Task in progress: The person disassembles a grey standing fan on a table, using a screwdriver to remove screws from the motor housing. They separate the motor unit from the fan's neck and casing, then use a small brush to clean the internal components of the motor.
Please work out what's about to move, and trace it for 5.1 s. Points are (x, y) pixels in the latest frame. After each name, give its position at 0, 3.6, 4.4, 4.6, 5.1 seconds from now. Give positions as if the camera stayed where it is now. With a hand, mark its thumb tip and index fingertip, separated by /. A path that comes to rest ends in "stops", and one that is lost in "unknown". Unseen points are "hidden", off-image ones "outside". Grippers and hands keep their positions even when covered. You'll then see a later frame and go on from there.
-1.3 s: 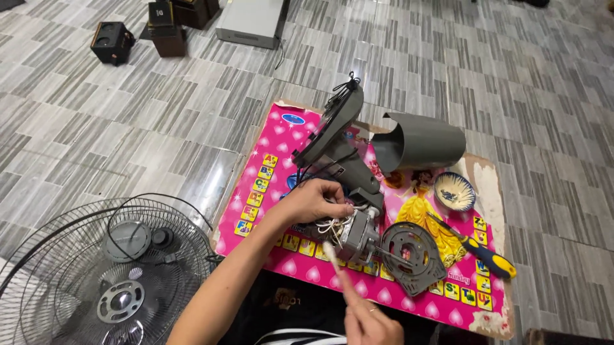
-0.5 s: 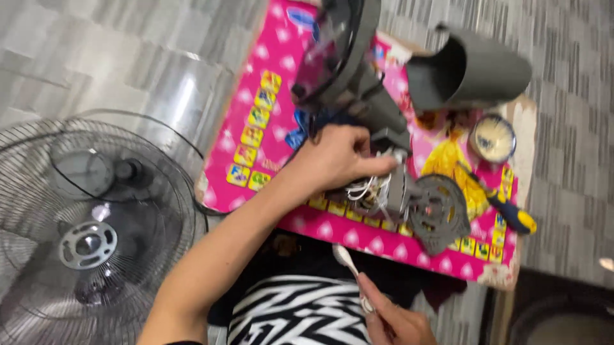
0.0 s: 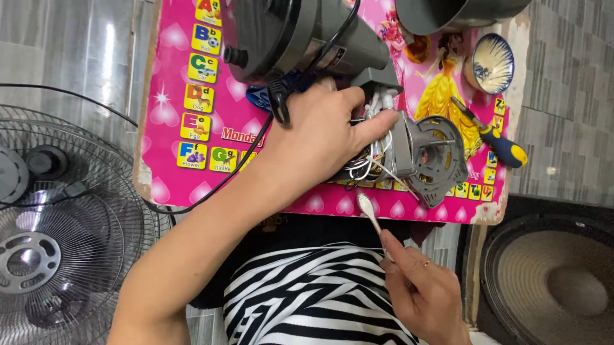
grey fan body with motor: (350, 43) (357, 60) stops
white and pink toothbrush: (380, 233) (387, 185) stops
blue and yellow screwdriver: (492, 137) (447, 237) (444, 242) stops
right hand: (389, 267)/(384, 235) (535, 289)/(481, 255) (531, 295)/(476, 261) (537, 292)/(477, 267) (530, 294)/(471, 267)

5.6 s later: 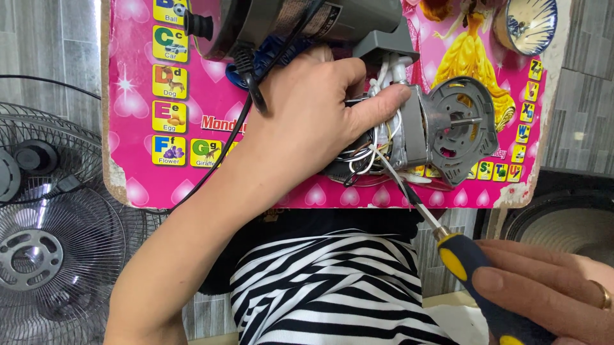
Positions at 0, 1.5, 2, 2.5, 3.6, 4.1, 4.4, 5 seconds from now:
grey fan body with motor: (357, 19) (359, 11) (361, 8) (353, 7) outside outside outside outside
white and pink toothbrush: (397, 176) (397, 176) (397, 176) (397, 176) (388, 184) (375, 222) (358, 211) (340, 218)
blue and yellow screwdriver: (453, 249) (559, 267) (507, 301) outside (612, 171) stops
left hand: (398, 94)/(350, 97) (389, 100)/(340, 105) (391, 100)/(344, 101) (389, 104)/(344, 103) (334, 179)/(325, 106) (330, 151)/(328, 105) (326, 149)/(325, 113) (329, 144)/(329, 110)
right hand: (499, 340)/(482, 277) (582, 268)/(557, 282) (437, 337)/outside (604, 262)/outside (410, 209)/(414, 198) (389, 221)/(390, 208) (371, 232)/(365, 205) (378, 253)/(340, 221)

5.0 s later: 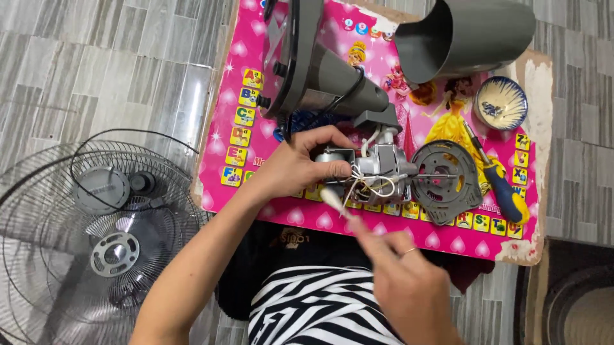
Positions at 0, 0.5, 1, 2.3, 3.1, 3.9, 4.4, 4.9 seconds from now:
grey fan body with motor: (355, 90) (355, 90) (362, 83) (359, 97) (369, 105) (373, 106) (371, 103) (369, 100)
white and pink toothbrush: (351, 220) (362, 215) (358, 210) (367, 232) (369, 237) (364, 242) (380, 240) (379, 241)
left hand: (348, 171)/(351, 152) (348, 171)/(351, 152) (349, 169)/(353, 151) (376, 176)/(369, 156) (392, 180)/(379, 160) (395, 184)/(383, 163) (394, 182)/(382, 162) (391, 179)/(380, 161)
right hand: (380, 261)/(351, 223) (387, 245)/(359, 211) (396, 247)/(352, 206) (407, 267)/(376, 236) (384, 273)/(372, 236) (380, 271)/(367, 238) (391, 273)/(383, 239) (389, 273)/(380, 240)

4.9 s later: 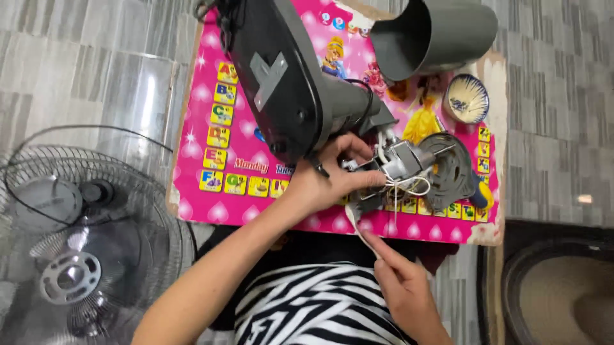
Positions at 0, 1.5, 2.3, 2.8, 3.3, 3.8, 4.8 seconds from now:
grey fan body with motor: (353, 105) (352, 107) (356, 109) (352, 112) (355, 113) (345, 117) outside
white and pink toothbrush: (367, 241) (369, 240) (366, 240) (353, 234) (385, 249) (406, 213) outside
left hand: (378, 181)/(365, 164) (379, 182)/(364, 164) (382, 184)/(366, 166) (379, 183)/(365, 166) (364, 170)/(355, 152) (368, 163)/(353, 187) (389, 224)/(430, 273)
right hand: (376, 271)/(365, 239) (377, 274)/(367, 241) (373, 272)/(361, 237) (363, 260)/(353, 231) (398, 277)/(386, 251) (398, 242)/(391, 213) outside

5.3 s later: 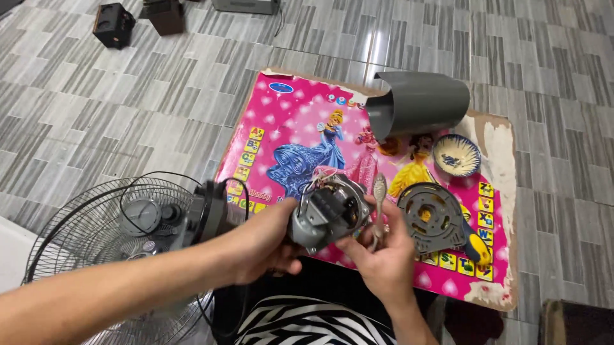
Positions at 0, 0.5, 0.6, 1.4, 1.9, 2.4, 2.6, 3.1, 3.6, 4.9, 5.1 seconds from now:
grey fan body with motor: (245, 222) (255, 211) (255, 208) (258, 225) (264, 223) (260, 228) (260, 229) (257, 229) (258, 230) stops
white and pink toothbrush: (378, 216) (366, 202) (364, 200) (386, 215) (373, 249) (402, 248) (371, 258) (344, 245) (353, 242) (350, 228) (354, 249)
left hand: (299, 205)/(315, 234) (297, 176)/(311, 221) (293, 177)/(305, 228) (330, 228)/(300, 192) (329, 227)/(306, 187) (307, 225)/(315, 200) (309, 226)/(313, 203) (311, 232)/(313, 205) (316, 233)/(312, 206) (333, 236)/(317, 207) (330, 233)/(316, 204)
right hand: (339, 243)/(367, 201) (332, 226)/(362, 196) (331, 226)/(361, 194) (387, 244)/(390, 211) (399, 284)/(384, 256) (417, 295)/(413, 265) (387, 301)/(394, 272) (368, 294)/(355, 264) (384, 277)/(367, 241) (364, 254)/(354, 221) (383, 271)/(368, 248)

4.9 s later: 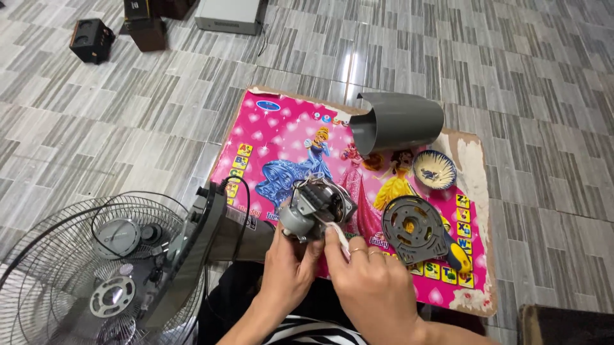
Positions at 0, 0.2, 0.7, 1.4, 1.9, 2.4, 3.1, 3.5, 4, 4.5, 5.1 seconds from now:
white and pink toothbrush: (336, 233) (340, 253) (344, 233) (331, 246) (330, 245) (312, 253) (340, 261) (332, 262) (336, 261) (335, 261) (375, 253)
left hand: (319, 241)/(303, 213) (316, 238)/(302, 211) (317, 241)/(297, 201) (320, 239)/(302, 204) (321, 239)/(304, 206) (318, 244)/(309, 220) (319, 246)/(307, 214) (319, 250)/(308, 220) stops
right hand: (350, 258)/(340, 225) (369, 274)/(354, 251) (384, 262)/(363, 232) (343, 281)/(335, 245) (341, 288)/(336, 259) (338, 283)/(330, 264) (355, 295)/(352, 277) (345, 298)/(343, 281) (348, 305)/(344, 281) (344, 304)/(341, 278) (376, 284)/(379, 264)

